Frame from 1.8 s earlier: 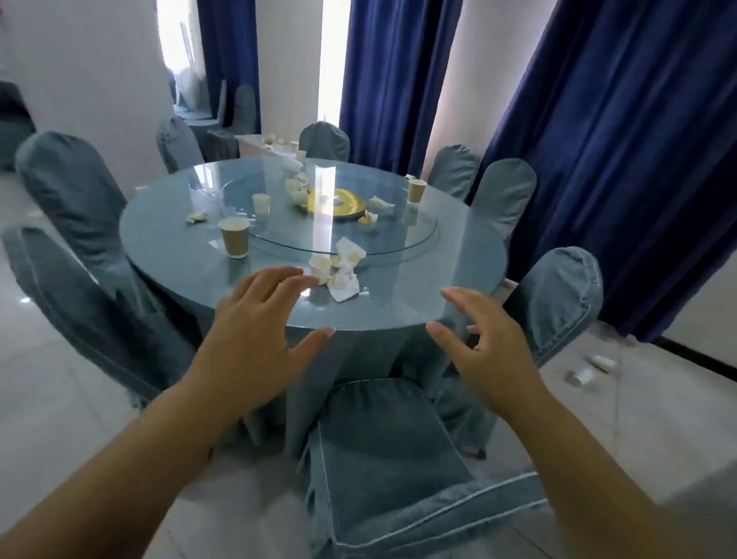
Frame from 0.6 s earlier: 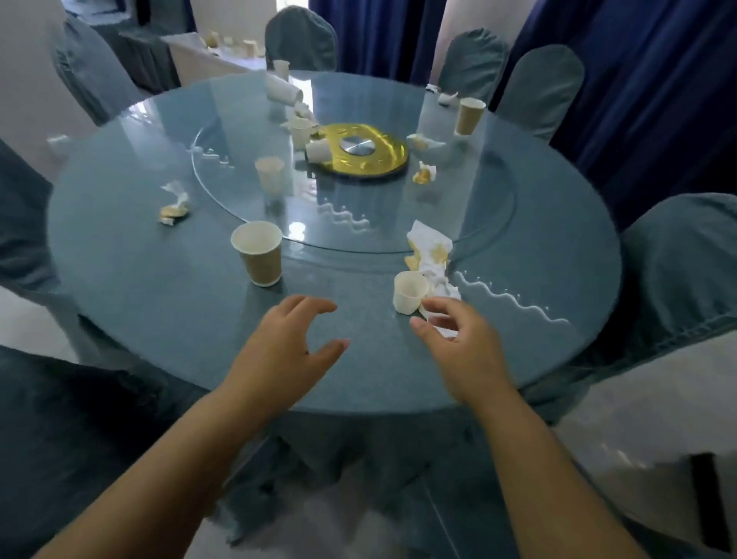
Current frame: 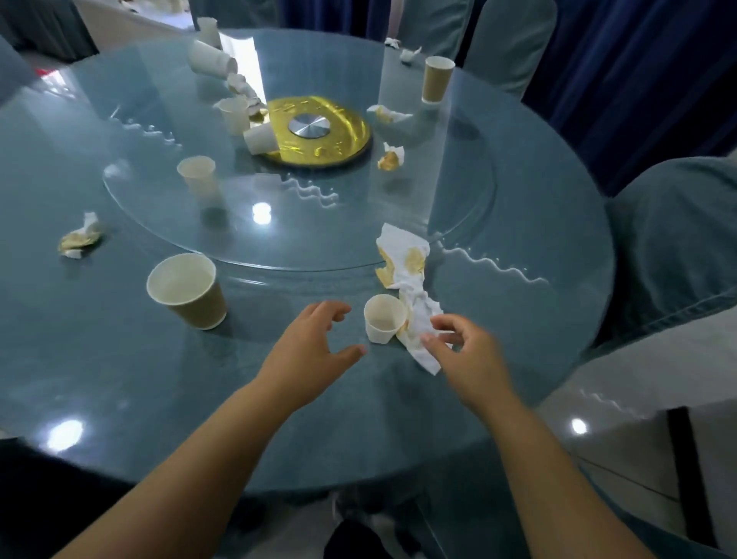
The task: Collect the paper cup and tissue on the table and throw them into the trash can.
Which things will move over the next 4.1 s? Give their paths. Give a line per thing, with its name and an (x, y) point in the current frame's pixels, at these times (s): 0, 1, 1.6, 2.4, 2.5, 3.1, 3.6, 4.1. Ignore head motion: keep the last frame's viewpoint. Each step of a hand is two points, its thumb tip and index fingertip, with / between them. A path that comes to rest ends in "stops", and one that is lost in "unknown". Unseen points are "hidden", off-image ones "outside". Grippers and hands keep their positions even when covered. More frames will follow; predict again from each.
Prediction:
small white paper cup: (383, 318) (336, 257) (216, 161) (229, 158) (258, 146) (323, 149) (307, 130) (307, 136)
small white paper cup: (198, 176) (198, 176) (198, 176) (226, 176) (249, 165) (305, 162) (297, 138) hidden
small white paper cup: (260, 139) (260, 139) (260, 139) (260, 139) (260, 139) (262, 137) (276, 138) (285, 149)
left hand: (368, 345)/(352, 302) (350, 266)/(318, 214) (143, 170)/(126, 154) (186, 144)/(179, 136) (212, 142)/(206, 133) (262, 149)/(250, 128) (277, 155)/(272, 127) (245, 121)/(232, 107)
right hand: (423, 333)/(427, 320) (328, 275)/(338, 225) (194, 169)/(217, 133) (217, 159)/(221, 131) (245, 146)/(254, 121) (304, 145)/(325, 131) (292, 124)/(308, 114) (292, 131)/(308, 121)

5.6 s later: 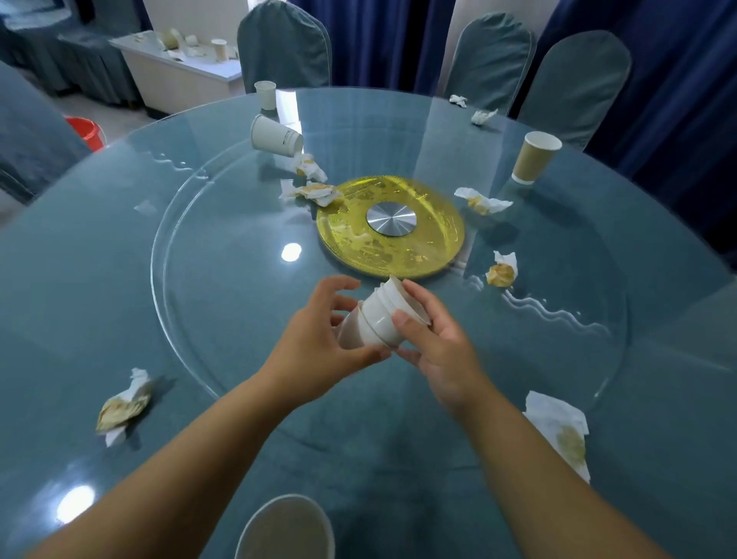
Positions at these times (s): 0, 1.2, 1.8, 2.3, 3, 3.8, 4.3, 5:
small white paper cup: (401, 304) outside outside outside outside outside outside outside
brown paper cup: (286, 530) outside outside (433, 542) (413, 557) outside outside outside
stained crumpled tissue: hidden outside outside outside (537, 485) outside outside outside
left hand: (391, 356)/(364, 286) outside/(280, 514) outside/(405, 519) outside/(402, 490) outside/(381, 510) outside outside outside
right hand: (392, 316)/(395, 281) outside/(497, 556) outside outside (547, 502)/(544, 437) outside outside outside/(251, 502)

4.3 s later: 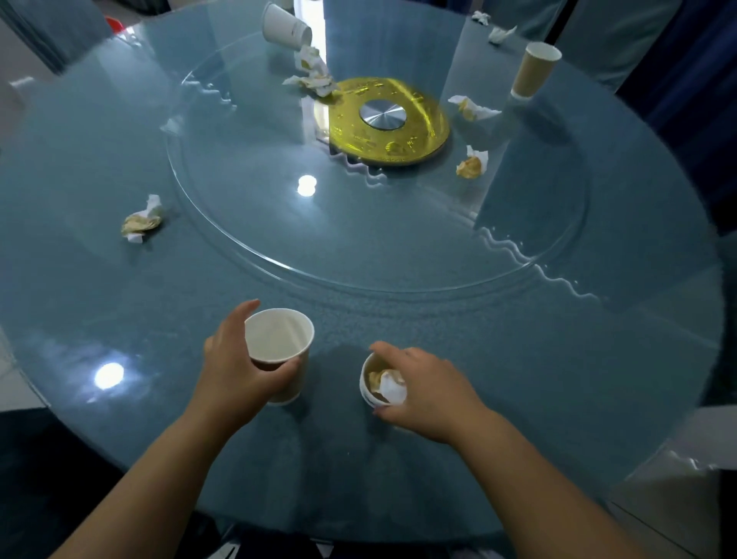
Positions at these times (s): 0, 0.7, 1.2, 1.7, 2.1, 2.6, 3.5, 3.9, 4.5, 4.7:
small white paper cup: (379, 380) (171, 298) (41, 231) outside (50, 183) (220, 174) (395, 122) (398, 122) (391, 117) (390, 116)
brown paper cup: (279, 349) (169, 307) (43, 244) outside (53, 201) (216, 192) (391, 142) (394, 142) (387, 138) (387, 136)
stained crumpled tissue: (388, 385) (222, 285) (161, 223) (193, 227) (182, 222) (386, 228) (462, 161) (461, 164) (423, 185) (440, 159)
left hand: (302, 363)/(261, 304) (195, 345)/(158, 249) (87, 262)/(1, 203) (38, 222)/outside (94, 206)/(25, 162) (239, 203)/(202, 144) (416, 144)/(375, 101) (417, 140)/(377, 106) (412, 133)/(370, 101) (411, 132)/(370, 100)
right hand: (375, 405)/(366, 343) (180, 313)/(219, 227) (145, 235)/(160, 207) (159, 242)/(140, 231) (179, 223)/(179, 213) (376, 210)/(383, 218) (470, 178)/(460, 148) (465, 185)/(448, 168) (421, 188)/(431, 180) (437, 162)/(445, 154)

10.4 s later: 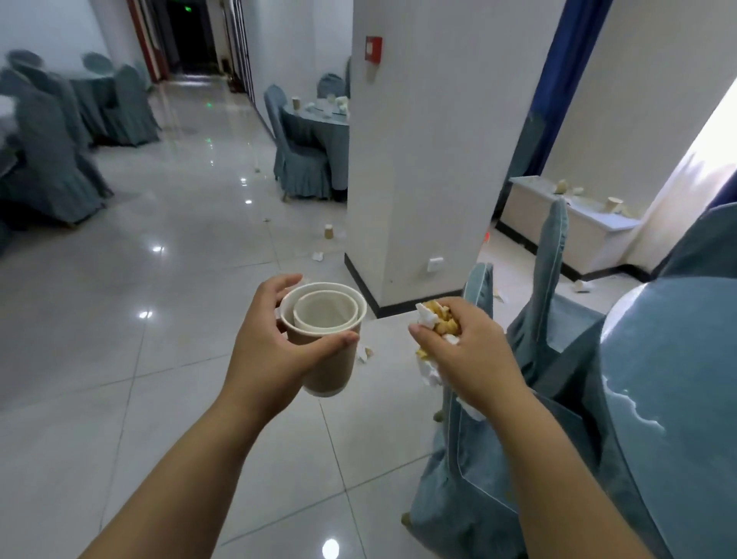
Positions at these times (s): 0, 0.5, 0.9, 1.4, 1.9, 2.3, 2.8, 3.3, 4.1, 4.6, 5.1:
small white paper cup: (325, 311) (290, 178) (358, 154) (430, 158) (473, 152) (519, 148) (553, 155) (604, 155) (630, 157) (572, 150) (520, 163)
brown paper cup: (325, 340) (289, 195) (356, 166) (427, 167) (470, 158) (516, 153) (550, 159) (600, 158) (628, 159) (573, 151) (522, 163)
stained crumpled tissue: (435, 328) (388, 235) (421, 205) (487, 214) (525, 210) (560, 197) (584, 203) (626, 216) (643, 218) (593, 186) (528, 187)
left hand: (355, 345)/(306, 273) (303, 188)/(279, 155) (369, 160)/(350, 137) (436, 165)/(428, 145) (476, 157)/(473, 143) (523, 150)/(519, 141) (556, 159)/(554, 147) (605, 161)/(608, 148) (629, 163)/(635, 150) (576, 153)/(570, 144) (529, 163)/(516, 161)
right hand: (411, 322)/(423, 321) (351, 200)/(358, 204) (400, 170)/(405, 172) (466, 172)/(471, 173) (503, 163)/(510, 167) (545, 155)/(552, 158) (575, 159)/(579, 162) (618, 169)/(621, 171) (641, 169)/(646, 173) (591, 151)/(594, 153) (540, 154)/(538, 156)

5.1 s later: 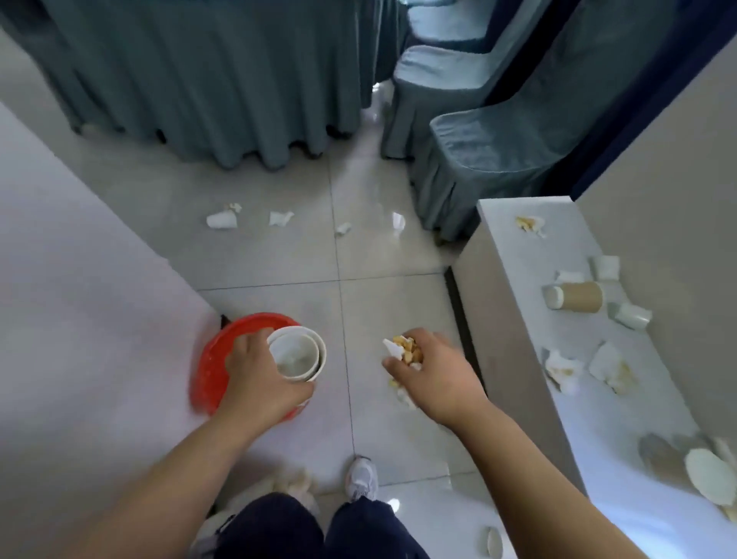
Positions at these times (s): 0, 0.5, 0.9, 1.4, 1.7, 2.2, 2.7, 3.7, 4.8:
small white paper cup: (294, 355) (225, 366) (216, 357) hidden hidden hidden hidden hidden hidden
brown paper cup: (298, 361) (230, 373) (219, 357) hidden hidden hidden hidden hidden hidden
stained crumpled tissue: (403, 354) (338, 371) (314, 365) (272, 363) (259, 374) (259, 374) hidden hidden hidden
left hand: (316, 384)/(283, 336) (250, 378)/(207, 361) (230, 377)/(200, 369) (194, 375)/(177, 368) (184, 375)/(171, 370) (164, 417)/(151, 414) outside unknown
right hand: (385, 354)/(396, 339) (301, 354)/(316, 336) (267, 352)/(284, 342) (230, 332)/(254, 315) (232, 334)/(240, 336) (199, 376)/(202, 381) outside unknown

